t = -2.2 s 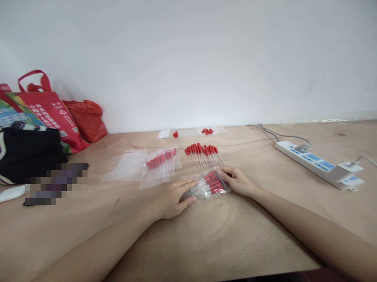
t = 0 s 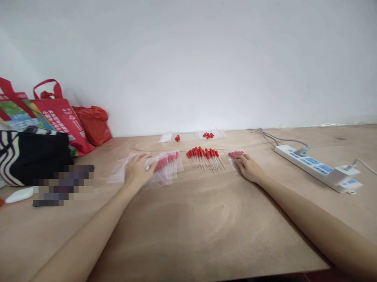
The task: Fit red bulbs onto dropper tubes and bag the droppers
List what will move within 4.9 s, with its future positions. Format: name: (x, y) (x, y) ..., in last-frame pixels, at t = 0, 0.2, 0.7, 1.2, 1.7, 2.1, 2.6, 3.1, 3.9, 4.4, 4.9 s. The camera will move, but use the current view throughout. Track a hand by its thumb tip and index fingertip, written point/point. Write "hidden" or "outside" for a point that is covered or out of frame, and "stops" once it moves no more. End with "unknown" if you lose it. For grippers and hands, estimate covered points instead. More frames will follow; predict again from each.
clear zip bag: (127, 167) (136, 166) (140, 155) (190, 200) (194, 194) (196, 194) (197, 192) (197, 190) (201, 185) stops
red-bulb dropper: hidden hidden hidden (220, 160) (225, 150) (223, 168) (220, 173) (209, 188) (210, 185) (207, 189) (208, 190)
left hand: (157, 163)/(154, 159) (139, 166)/(128, 163) (136, 154)/(135, 151) (186, 191)/(190, 183) (201, 211)/(207, 196) (200, 209)/(206, 195) (201, 208)/(207, 188) (201, 206)/(206, 183) (196, 201)/(201, 187) stops
right hand: (240, 163)/(234, 159) (237, 162)/(233, 159) (220, 162)/(223, 158) (221, 162)/(220, 163) (224, 157)/(230, 144) (217, 171)/(227, 157) (219, 170)/(225, 166) (217, 176)/(218, 174) (217, 176)/(221, 176) (217, 189)/(217, 189) (214, 194)/(214, 189)

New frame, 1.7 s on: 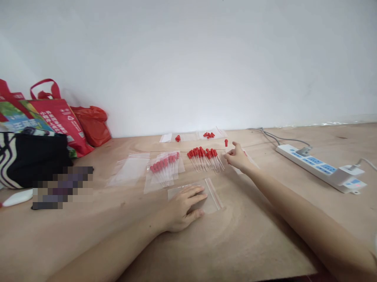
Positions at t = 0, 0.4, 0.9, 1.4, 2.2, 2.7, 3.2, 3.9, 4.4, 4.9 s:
clear zip bag: (197, 197) (199, 197) (200, 195) (201, 193) (204, 188) (202, 191) (203, 189) (206, 191) stops
red-bulb dropper: (226, 150) (225, 168) (221, 174) (211, 189) (212, 186) (209, 190) (210, 191) stops
left hand: (203, 213)/(209, 197) (202, 211)/(208, 196) (203, 210)/(209, 189) (203, 208)/(208, 184) (198, 202)/(203, 188) (198, 202)/(203, 189) (198, 203)/(202, 189) (194, 205)/(201, 195) stops
right hand: (225, 157)/(231, 144) (219, 172)/(229, 157) (221, 170)/(227, 166) (219, 177)/(220, 174) (219, 177)/(223, 177) (219, 191)/(219, 190) (217, 195)/(216, 190) (222, 161)/(225, 161) (213, 157)/(216, 155) (214, 151)/(217, 149)

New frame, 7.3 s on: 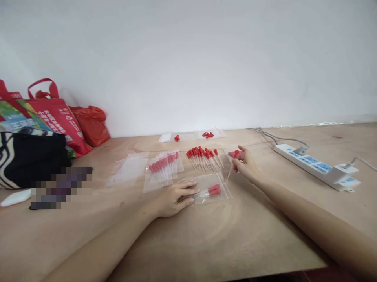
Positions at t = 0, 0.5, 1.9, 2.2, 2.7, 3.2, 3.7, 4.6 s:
red-bulb dropper: (232, 164) (223, 172) (205, 185) (205, 185) (205, 185) (205, 185) hidden hidden
red-bulb dropper: (219, 158) (219, 158) (226, 154) (233, 164) (230, 168) (220, 176) (207, 184) (204, 183)
left hand: (193, 201)/(201, 192) (193, 200)/(200, 180) (193, 202)/(201, 192) (194, 201)/(200, 193) (194, 201)/(201, 192) (193, 201)/(201, 183) (193, 201)/(200, 184) (193, 201)/(200, 194)
right hand: (232, 160)/(238, 147) (228, 166)/(229, 162) (224, 150)/(227, 141) (232, 160)/(236, 154) (229, 163)/(234, 159) (225, 169)/(226, 169) (217, 178)/(218, 183) (216, 155)/(217, 150)

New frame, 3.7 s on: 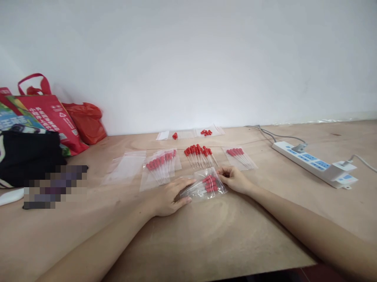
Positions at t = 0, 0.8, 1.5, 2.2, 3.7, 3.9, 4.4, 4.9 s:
clear zip bag: (202, 184) (201, 186) (202, 184) (201, 184) (201, 185) (202, 187) (228, 164) (224, 160)
red-bulb dropper: (212, 157) (213, 156) (228, 166) (227, 168) (204, 183) hidden hidden hidden
left hand: (190, 199)/(197, 182) (189, 200)/(197, 193) (189, 200)/(199, 187) (189, 200)/(199, 187) (190, 202)/(200, 187) (190, 203)/(199, 186) (141, 162)/(135, 156) (130, 164)/(130, 168)
right hand: (214, 177)/(215, 181) (213, 153)/(214, 149) (228, 162)/(232, 152) (227, 165)/(232, 160) (210, 183)/(218, 184) (216, 182)/(222, 181) (236, 148)/(229, 145) (214, 152)/(213, 151)

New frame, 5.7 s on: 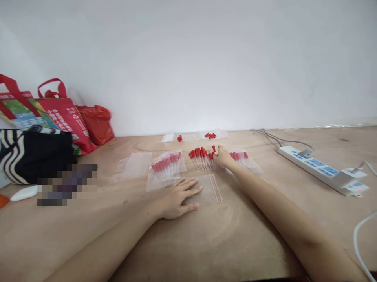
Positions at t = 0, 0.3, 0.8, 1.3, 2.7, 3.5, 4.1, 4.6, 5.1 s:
clear zip bag: (200, 191) hidden hidden hidden (203, 187) (206, 186) (207, 187) stops
red-bulb dropper: (214, 155) (232, 165) (228, 170) (231, 169) (206, 186) (209, 184) (207, 190) stops
right hand: (216, 155)/(216, 146) (227, 163)/(236, 149) (228, 165)/(234, 160) (232, 165)/(237, 160) (214, 183)/(212, 185) (215, 176)/(218, 181) (221, 187)/(215, 189) (218, 158)/(219, 155) (212, 152)/(215, 152)

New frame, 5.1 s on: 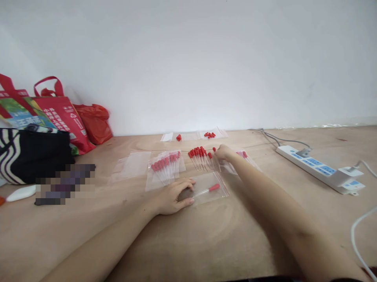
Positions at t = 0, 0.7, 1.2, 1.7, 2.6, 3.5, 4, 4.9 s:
red-bulb dropper: (216, 157) (229, 168) (226, 170) (208, 186) (206, 189) stops
red-bulb dropper: (212, 161) (212, 161) (212, 161) (212, 161) (220, 155) (225, 168) (213, 176) (205, 184)
left hand: (193, 202)/(194, 194) (194, 201)/(198, 184) (193, 201)/(198, 183) (193, 201)/(198, 182) (193, 202)/(200, 191) (194, 201)/(201, 185) (194, 201)/(200, 182) (194, 201)/(201, 182)
right hand: (211, 151)/(214, 151) (231, 162)/(235, 157) (233, 163)/(237, 161) (217, 177)/(222, 180) (219, 152)/(221, 143) (227, 165)/(231, 162) (220, 171)/(224, 173) (212, 179)/(215, 182)

